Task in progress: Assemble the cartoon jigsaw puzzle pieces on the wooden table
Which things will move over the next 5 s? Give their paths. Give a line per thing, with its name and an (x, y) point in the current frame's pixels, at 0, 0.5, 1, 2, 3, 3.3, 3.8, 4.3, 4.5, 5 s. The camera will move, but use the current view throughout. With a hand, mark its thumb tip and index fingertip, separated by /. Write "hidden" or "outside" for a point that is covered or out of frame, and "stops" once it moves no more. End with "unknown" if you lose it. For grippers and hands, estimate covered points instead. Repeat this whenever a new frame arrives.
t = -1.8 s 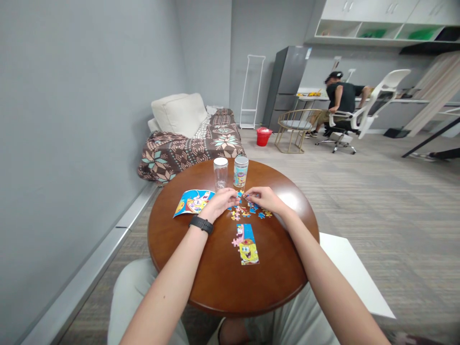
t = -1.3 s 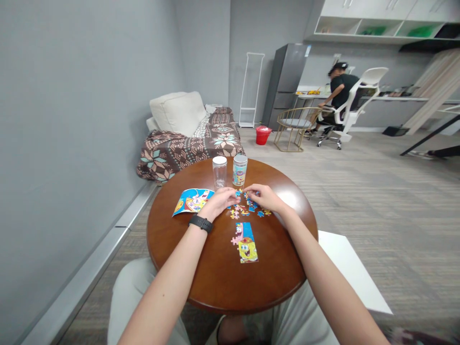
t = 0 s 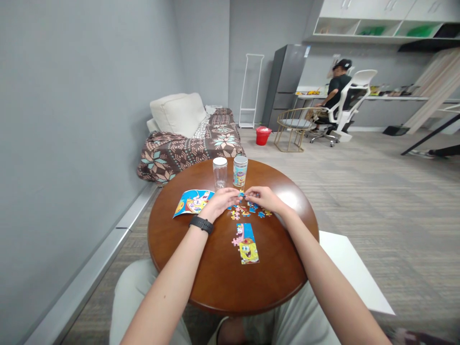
colorful jigsaw puzzle piece: hidden hidden hidden hidden (231, 194) (241, 195) stops
left hand: (240, 194)/(239, 193) (242, 195)/(238, 193) (241, 195)/(238, 194) (240, 192)/(239, 193) (231, 197)/(232, 195) (240, 199)/(241, 199) (244, 196)/(242, 199) stops

